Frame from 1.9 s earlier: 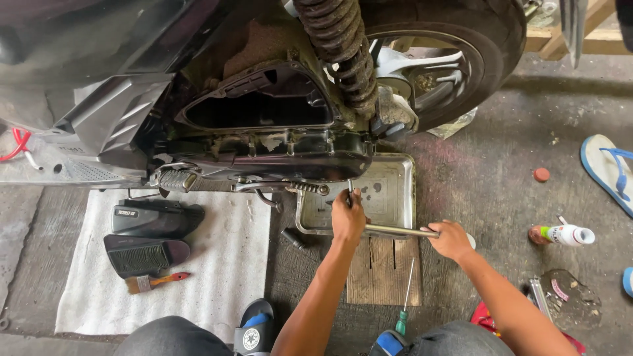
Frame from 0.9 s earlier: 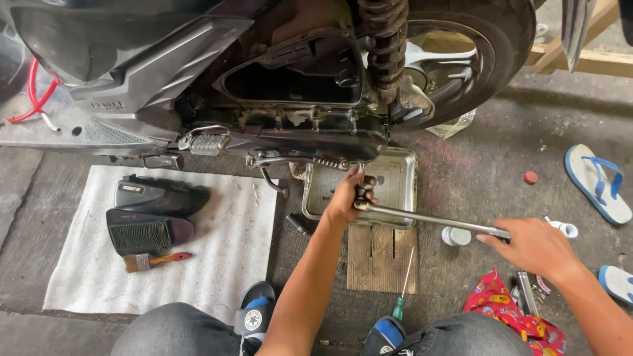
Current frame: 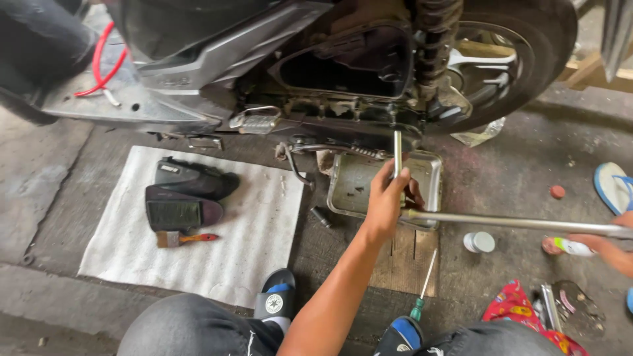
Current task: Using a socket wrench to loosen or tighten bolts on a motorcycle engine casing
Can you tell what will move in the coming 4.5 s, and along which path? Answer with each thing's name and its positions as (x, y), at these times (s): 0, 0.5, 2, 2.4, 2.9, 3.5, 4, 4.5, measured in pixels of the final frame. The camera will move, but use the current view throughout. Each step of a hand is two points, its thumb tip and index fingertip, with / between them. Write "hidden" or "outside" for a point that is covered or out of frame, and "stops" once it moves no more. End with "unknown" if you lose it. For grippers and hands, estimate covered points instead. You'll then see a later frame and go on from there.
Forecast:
long steel socket wrench: (500, 222) (418, 198) (322, 180) (321, 183) (319, 185) (296, 190) (335, 180) (297, 170)
left hand: (405, 172)/(410, 153) (309, 164)/(319, 171) (246, 134)/(249, 117) (256, 126)/(260, 120) (257, 133)/(260, 127) (259, 136)/(249, 116) (254, 131)/(256, 116) (250, 131)/(254, 121)
right hand: (579, 237)/(589, 243) (514, 209)/(520, 200) (397, 206)/(388, 188) (385, 211)/(386, 201) (365, 211)/(372, 215) (323, 217)/(333, 224) (412, 207)/(391, 181) (360, 178)/(336, 166)

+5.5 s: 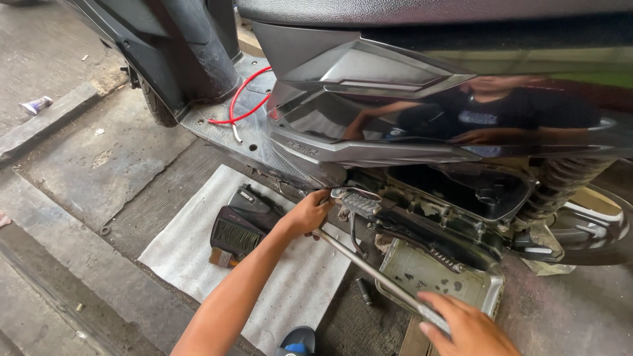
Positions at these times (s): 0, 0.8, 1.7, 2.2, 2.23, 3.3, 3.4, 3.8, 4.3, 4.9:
long steel socket wrench: (371, 271) (341, 264) (370, 278) (384, 269) (384, 269) (370, 268) (368, 268) (355, 266) (347, 260) (353, 282)
left hand: (332, 202)/(335, 198) (330, 206)/(328, 201) (331, 203)/(340, 199) (339, 214)/(339, 196) (337, 214)/(339, 198) (315, 182)/(333, 199) (314, 180)/(333, 198) (321, 205)/(330, 198) (330, 214)/(336, 196) (323, 227)/(320, 195)
right hand: (425, 325)/(416, 294) (359, 293)/(369, 309) (429, 334)/(418, 299) (444, 315)/(438, 296) (445, 315)/(440, 296) (423, 317)/(442, 333) (415, 316)/(439, 332) (396, 312)/(416, 328) (380, 293)/(390, 310) (390, 317)/(398, 326)

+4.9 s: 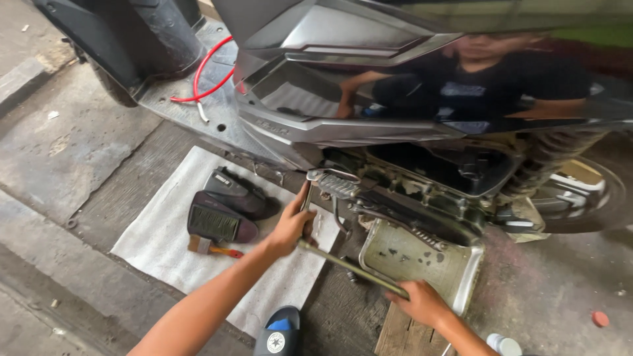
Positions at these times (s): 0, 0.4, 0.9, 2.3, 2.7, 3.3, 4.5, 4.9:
long steel socket wrench: (348, 266) (438, 307) (467, 281) (438, 284) (440, 284) (541, 318) (523, 316) (499, 308)
left hand: (313, 215)/(307, 182) (367, 233)/(373, 217) (382, 213)/(388, 198) (392, 213)/(388, 194) (386, 212)/(382, 197) (450, 241)/(447, 235) (450, 258)/(439, 231) (454, 260)/(441, 228)
right hand: (387, 295)/(396, 303) (516, 351)/(531, 351) (556, 324)/(591, 333) (485, 319)/(501, 329) (488, 324)/(499, 333) outside outside (553, 345)/(571, 351)

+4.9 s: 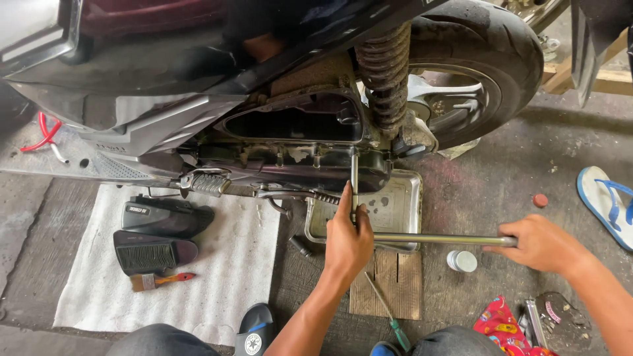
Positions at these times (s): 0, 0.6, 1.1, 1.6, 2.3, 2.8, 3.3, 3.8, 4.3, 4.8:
long steel socket wrench: (427, 238) (449, 251) (464, 229) (470, 231) (466, 241) (466, 238) (467, 237) (461, 238) (475, 255) (459, 244)
left hand: (362, 212)/(344, 185) (375, 232)/(366, 211) (385, 205)/(393, 208) (385, 205)/(394, 204) (379, 198)/(391, 198) (381, 192)/(390, 202) (382, 192)/(390, 205) (384, 194)/(393, 207) (388, 212)/(388, 197) (373, 192)/(376, 177)
right hand: (491, 250)/(508, 249) (530, 250)/(539, 246) (557, 227)/(564, 221) (570, 215)/(581, 211) (570, 240)/(584, 245) (559, 254)/(573, 226) (555, 250)/(584, 239) (547, 263)/(559, 250) (568, 250)/(585, 260) (556, 244)/(571, 252)

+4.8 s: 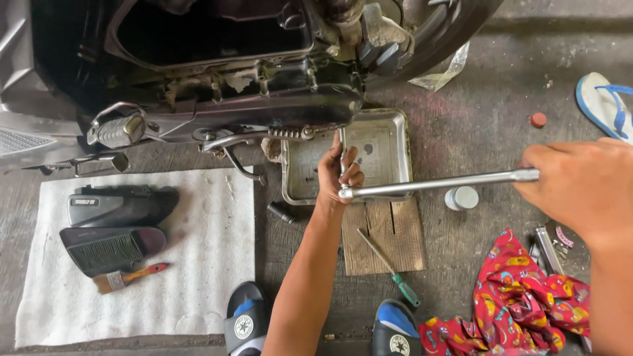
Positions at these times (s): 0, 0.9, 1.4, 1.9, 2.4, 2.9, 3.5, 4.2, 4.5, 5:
long steel socket wrench: (430, 184) (426, 180) (422, 174) (433, 178) (445, 180) (437, 175) (439, 169) (440, 167) (436, 168) (434, 168)
left hand: (338, 147)/(338, 131) (337, 134)/(342, 147) (338, 147)/(332, 148) (340, 144)/(335, 136) (346, 138)/(342, 139) (338, 138)/(338, 145) (338, 136)/(339, 142) (344, 134)/(349, 131) (344, 131)/(348, 133) (342, 139)/(340, 126)
right hand: (526, 163)/(542, 169) (535, 156)/(542, 155) (523, 158)/(538, 155) (544, 177)/(549, 163) (542, 187)/(560, 176) (528, 168)/(542, 164) (534, 155)/(554, 153) (517, 162)/(549, 160) (506, 165)/(541, 162) (507, 159)/(541, 153)

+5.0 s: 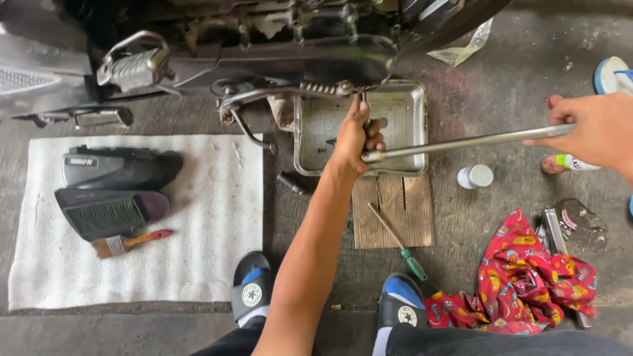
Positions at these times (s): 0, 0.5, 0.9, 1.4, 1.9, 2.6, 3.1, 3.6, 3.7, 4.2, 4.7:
long steel socket wrench: (455, 143) (448, 136) (438, 160) (425, 145) (423, 152) (381, 154) (351, 170) (364, 170) (377, 169) (411, 154) (413, 155)
left hand: (362, 105)/(358, 92) (340, 112)/(345, 96) (312, 127)/(310, 98) (292, 106)/(297, 94) (291, 105)/(291, 101) (285, 113)/(288, 80) (287, 111)/(283, 89) (284, 116)/(286, 88) (285, 118)/(287, 88) (286, 103)/(291, 98) (292, 105)/(294, 89)
right hand: (532, 139)/(569, 134) (533, 123)/(564, 104) (521, 163)/(551, 147) (531, 140)/(557, 126) (537, 155)/(557, 139) (466, 161)/(474, 163) (403, 191)/(402, 188) (439, 188)/(443, 189) (463, 192)/(473, 182) (523, 173)/(536, 121) (521, 166)/(547, 162)

